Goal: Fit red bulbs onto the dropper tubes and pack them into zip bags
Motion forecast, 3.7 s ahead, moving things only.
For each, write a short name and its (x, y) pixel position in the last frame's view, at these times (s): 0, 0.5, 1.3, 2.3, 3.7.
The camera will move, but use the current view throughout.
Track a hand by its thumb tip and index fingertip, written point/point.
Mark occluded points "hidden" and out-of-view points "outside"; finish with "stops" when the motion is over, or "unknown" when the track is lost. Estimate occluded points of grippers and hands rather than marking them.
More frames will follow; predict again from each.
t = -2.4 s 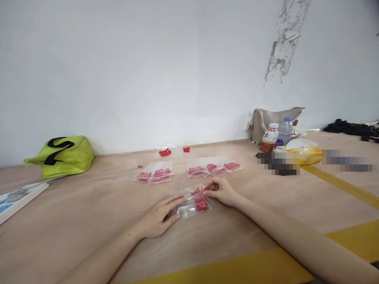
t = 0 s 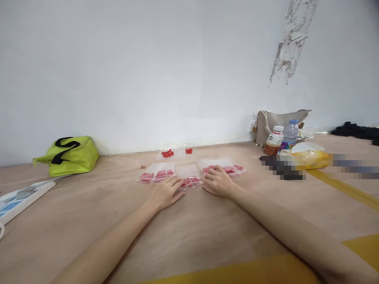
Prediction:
left hand: (185, 193)/(186, 183) (190, 190)/(197, 181) (181, 186)/(183, 186) (182, 185)/(185, 186) (179, 186)/(181, 187)
right hand: (204, 184)/(202, 181) (202, 185)/(204, 190) (204, 178)/(203, 181) (187, 183)/(190, 185) (205, 178)/(207, 179)

